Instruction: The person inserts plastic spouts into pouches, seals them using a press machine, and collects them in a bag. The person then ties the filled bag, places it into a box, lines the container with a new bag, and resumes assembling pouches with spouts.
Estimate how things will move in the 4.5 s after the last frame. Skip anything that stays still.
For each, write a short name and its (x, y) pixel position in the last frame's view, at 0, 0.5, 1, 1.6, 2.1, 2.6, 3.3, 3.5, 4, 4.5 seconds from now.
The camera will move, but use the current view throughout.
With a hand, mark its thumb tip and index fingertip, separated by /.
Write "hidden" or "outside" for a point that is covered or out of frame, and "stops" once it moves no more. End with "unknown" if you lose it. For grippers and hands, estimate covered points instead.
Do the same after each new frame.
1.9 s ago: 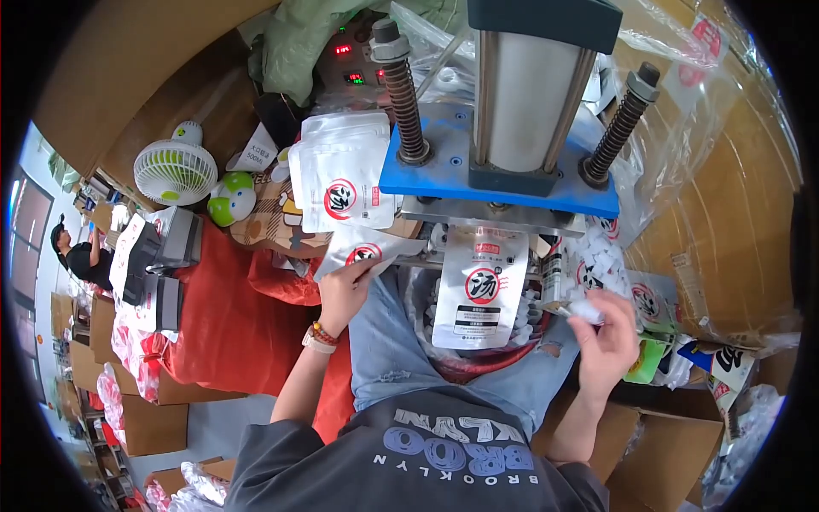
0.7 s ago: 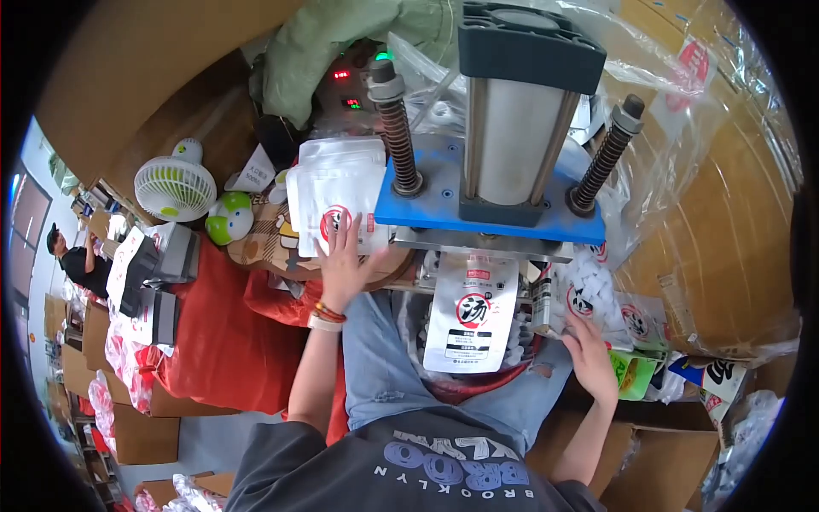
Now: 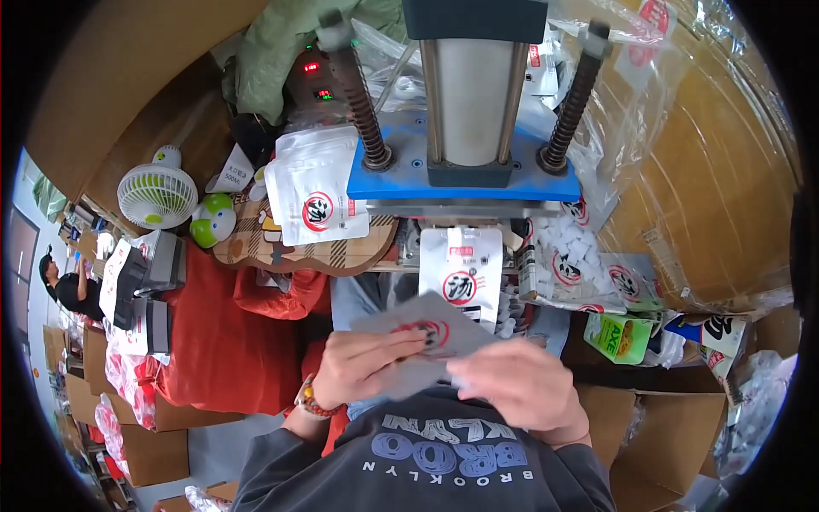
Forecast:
silver printed pouch: (422, 339) (457, 280) (451, 282) hidden hidden hidden hidden hidden hidden hidden
silver printed pouch: (320, 202) (320, 202) (343, 257) (458, 317) (457, 283) (457, 283) hidden hidden hidden hidden
silver printed pouch: hidden hidden (320, 201) (320, 201) (320, 201) (373, 273) (458, 317) (465, 334) (459, 308) (458, 288)
white plastic spout: hidden hidden (550, 287) (474, 289) hidden hidden hidden hidden hidden hidden
white plastic spout: hidden hidden hidden hidden hidden (483, 313) (488, 333) (494, 315) (461, 241) hidden
left hand: (405, 354)/(420, 341) (446, 261)/(451, 261) (348, 276)/(352, 260) (445, 328)/(448, 317) (416, 251)/(408, 244) (355, 301)/(368, 282) (429, 330)/(451, 318) (453, 336)/(459, 327) (452, 291)/(457, 292) (432, 271)/(442, 262)
right hand: (465, 383)/(458, 360) (544, 276)/(550, 276) (561, 288)/(563, 267) (489, 321)/(504, 276) (545, 290)/(546, 288) (481, 331)/(492, 312) (494, 350)/(498, 337) (491, 335)/(501, 317) (529, 316)/(541, 293) (451, 327)/(452, 324)

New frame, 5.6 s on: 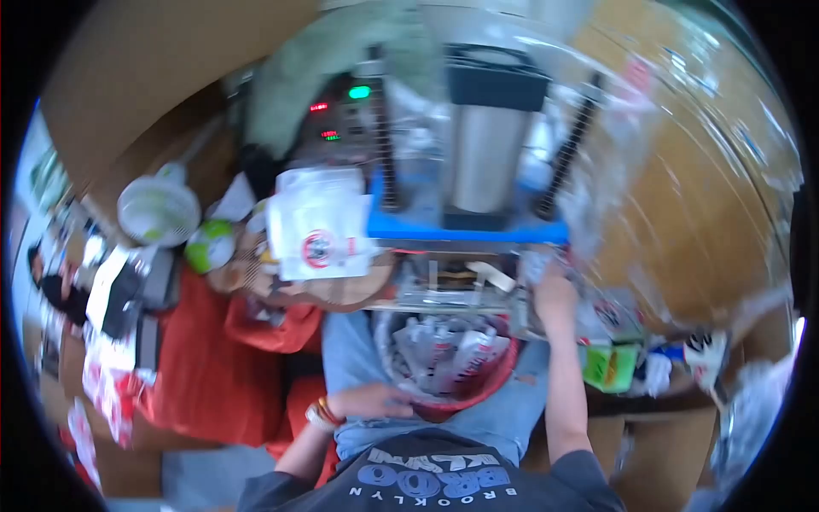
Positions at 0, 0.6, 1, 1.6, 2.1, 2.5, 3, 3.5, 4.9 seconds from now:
silver printed pouch: (320, 241) (323, 255) (343, 293) (451, 339) (452, 321) (452, 321) hidden hidden hidden
silver printed pouch: hidden hidden (325, 256) (325, 256) (325, 256) (358, 307) (456, 349) (451, 322) hidden
silver printed pouch: hidden hidden hidden hidden hidden (330, 254) (330, 254) (330, 254) (452, 322)
white plastic spout: hidden hidden (442, 364) (459, 297) hidden hidden hidden hidden hidden
white plastic spout: hidden hidden hidden hidden hidden (520, 346) (466, 314) hidden hidden
left hand: (406, 410)/(409, 394) (348, 243)/(325, 219) (346, 316)/(353, 304) (440, 343)/(441, 343) (401, 291)/(379, 270) (349, 332)/(360, 314) (440, 358)/(441, 355) (418, 295)/(401, 276) (439, 291)/(441, 293)
right hand: (535, 285)/(549, 271) (551, 291)/(557, 280) (448, 374)/(453, 357) (481, 337)/(497, 297) (528, 331)/(530, 318) (498, 351)/(513, 331) (480, 356)/(493, 308) (538, 331)/(540, 325) (537, 312)/(537, 298)

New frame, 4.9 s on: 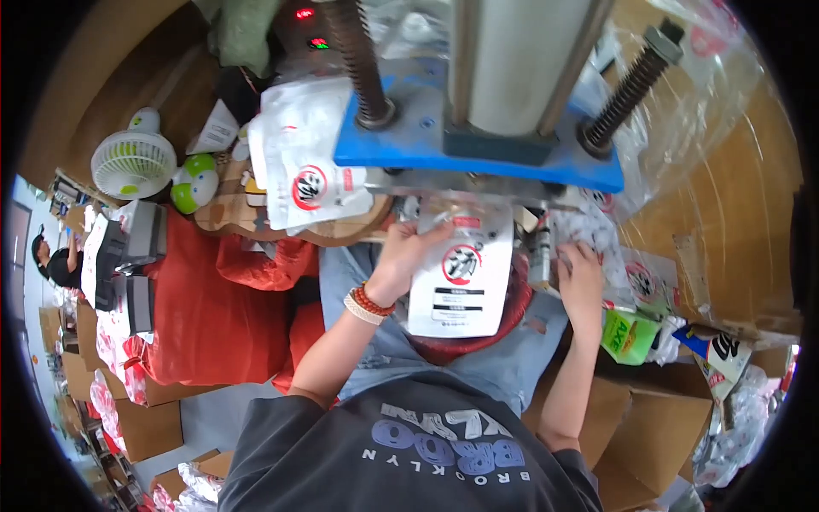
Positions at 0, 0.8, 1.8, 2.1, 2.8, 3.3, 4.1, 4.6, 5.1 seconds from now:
silver printed pouch: (461, 268) (470, 248) hidden hidden hidden hidden hidden hidden hidden
silver printed pouch: (314, 180) (380, 276) (461, 266) (461, 266) hidden hidden hidden hidden hidden
silver printed pouch: hidden (316, 178) (319, 190) (348, 250) (462, 270) (463, 267) (470, 254) hidden hidden
silver printed pouch: hidden hidden hidden (313, 177) (313, 177) (313, 177) (386, 286) (449, 296) (459, 302)
white plastic spout: hidden hidden (569, 270) (512, 323) (468, 197) hidden hidden hidden hidden
white plastic spout: hidden hidden hidden hidden hidden (575, 256) (561, 286) (543, 322) (475, 237)
left hand: (447, 227)/(450, 227) (368, 327)/(387, 309) (359, 241)/(339, 198) (346, 280)/(359, 261) (457, 245)/(462, 239) (455, 234)/(460, 230) (373, 320)/(391, 303) (425, 312)/(449, 296) (449, 291)/(452, 292)
right hand: (564, 262)/(565, 245) (464, 343)/(457, 326) (555, 284)/(564, 265) (498, 337)/(514, 324) (596, 260)/(610, 242) (574, 263)/(577, 242) (483, 349)/(462, 339) (545, 332)/(540, 310) (516, 296)/(536, 247)

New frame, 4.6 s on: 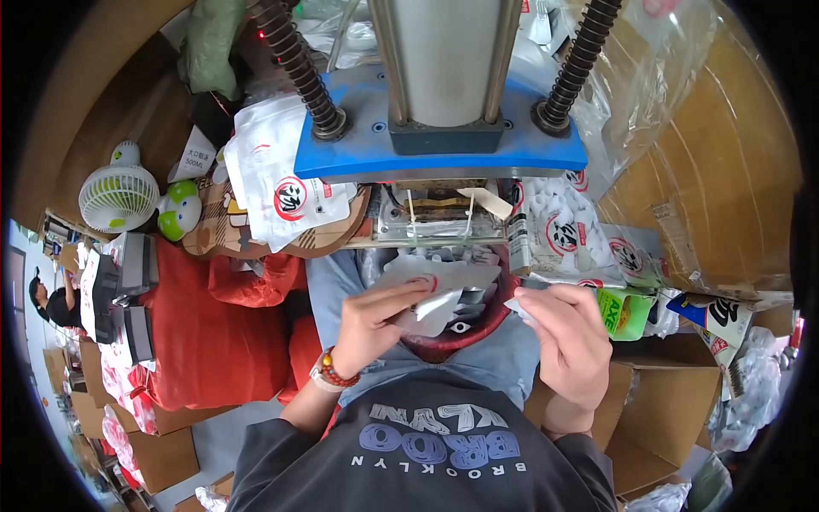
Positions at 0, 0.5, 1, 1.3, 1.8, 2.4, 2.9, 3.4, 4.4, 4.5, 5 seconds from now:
silver printed pouch: (426, 292) (441, 298) (441, 262) (441, 262) (441, 262) hidden hidden hidden hidden hidden hidden
silver printed pouch: (293, 191) (293, 191) (293, 191) (310, 239) (418, 335) (440, 263) (440, 263) hidden hidden hidden hidden
silver printed pouch: hidden hidden hidden (293, 193) (293, 193) (293, 193) (322, 255) (415, 304) (432, 276) (432, 276) hidden
silver printed pouch: hidden hidden hidden hidden hidden hidden (283, 193) (283, 193) (326, 251) (342, 266) (445, 291)
white plastic spout: (518, 307) (449, 231) (446, 224) (443, 218) (436, 204) hidden hidden hidden hidden hidden hidden
white plastic spout: hidden hidden hidden (557, 273) (453, 335) hidden hidden hidden hidden hidden hidden
white plastic spout: hidden hidden hidden hidden hidden hidden (549, 233) (465, 315) hidden hidden hidden
white plastic spout: hidden hidden hidden hidden hidden hidden hidden hidden (517, 266) (438, 273) (450, 214)
left hand: (407, 310)/(427, 292) (429, 288)/(433, 288) (377, 220)/(354, 201) (316, 261)/(321, 242) (416, 342)/(422, 326) (399, 226)/(389, 219) (314, 283)/(320, 261) (403, 324)/(408, 310) (319, 281)/(325, 261) (337, 303)/(346, 281) (431, 267)/(434, 271)
right hand: (523, 317)/(512, 295) (492, 285)/(504, 233) (544, 272)/(544, 263) (553, 286)/(567, 273) (452, 353)/(472, 329) (542, 244)/(542, 212) (546, 247)/(555, 235) (453, 342)/(478, 305) (521, 287)/(519, 266) (460, 317)/(442, 299) (526, 307)/(552, 257)

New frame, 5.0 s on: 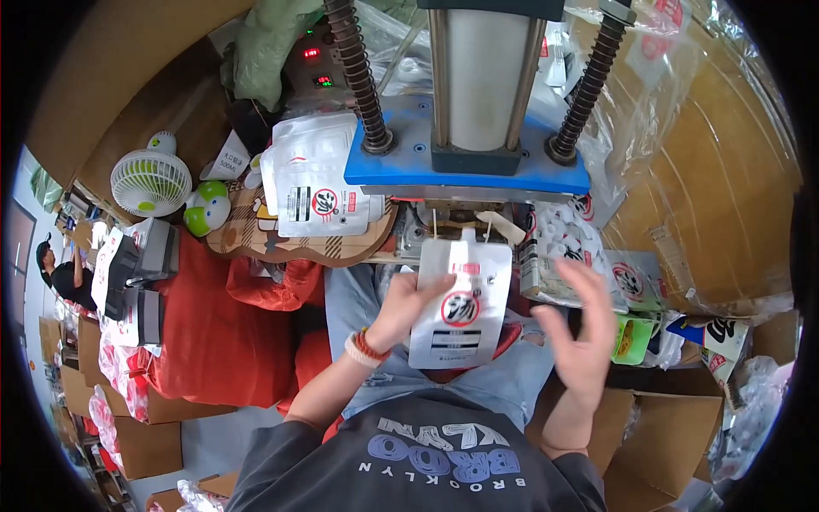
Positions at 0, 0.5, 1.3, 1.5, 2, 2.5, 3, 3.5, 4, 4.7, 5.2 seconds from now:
white plastic spout: (468, 237) (458, 226) (447, 214) (447, 214) (447, 214) hidden hidden hidden hidden hidden hidden
clear plastic bag of pouches: (399, 295) (399, 295) (415, 324) (432, 323) (453, 322) (459, 324) (455, 329) (454, 321) (458, 317) (453, 318) (451, 314)
left hand: (450, 279)/(452, 284) (394, 232)/(380, 219) (385, 290)/(374, 287) (377, 289)/(374, 288) (382, 283)/(385, 285) (308, 306)/(311, 307) (307, 288)/(310, 289) (479, 356)/(485, 348) (462, 330)/(458, 326) (475, 329)/(469, 312) (458, 299)/(462, 307)
right hand: (535, 308)/(557, 264) (551, 278)/(552, 264) (437, 345)/(448, 322) (463, 363)/(467, 350) (520, 288)/(533, 280) (561, 328)/(557, 333) (545, 368)/(550, 380) (495, 391)/(508, 396) (450, 331)/(442, 327) (478, 320)/(468, 319) (462, 334)/(460, 328)

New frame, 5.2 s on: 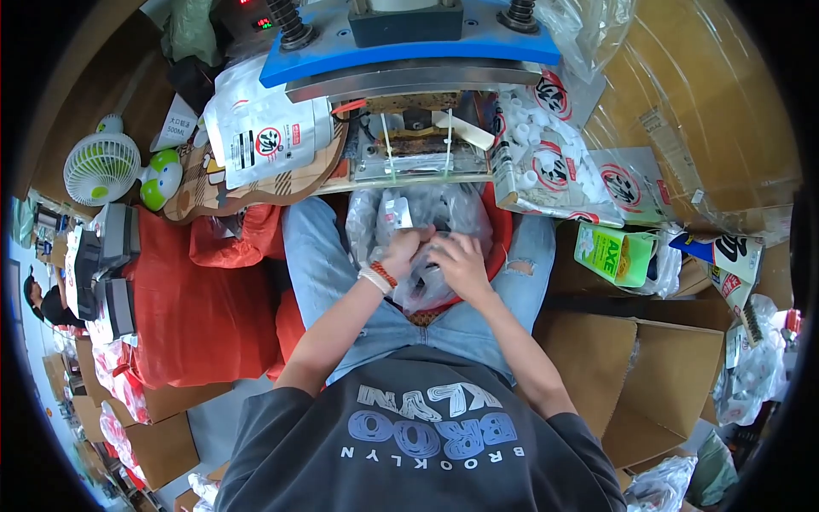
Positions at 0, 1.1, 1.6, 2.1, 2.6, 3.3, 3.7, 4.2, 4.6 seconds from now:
clear plastic bag of pouches: (422, 241) (422, 240) (422, 241) (421, 246) (434, 267) outside (678, 471) (649, 391) hidden
left hand: (430, 225)/(435, 233) (443, 241)/(443, 241) (435, 231)/(441, 234) (394, 217)/(393, 218) (420, 229)/(424, 208) (349, 212)/(347, 206) (353, 206)/(356, 213) (345, 211)/(353, 215) (340, 244)/(343, 234)
right hand: (437, 262)/(434, 255) (449, 244)/(440, 240) (444, 245)/(447, 241) (428, 230)/(436, 231) (445, 358)/(456, 363) unknown

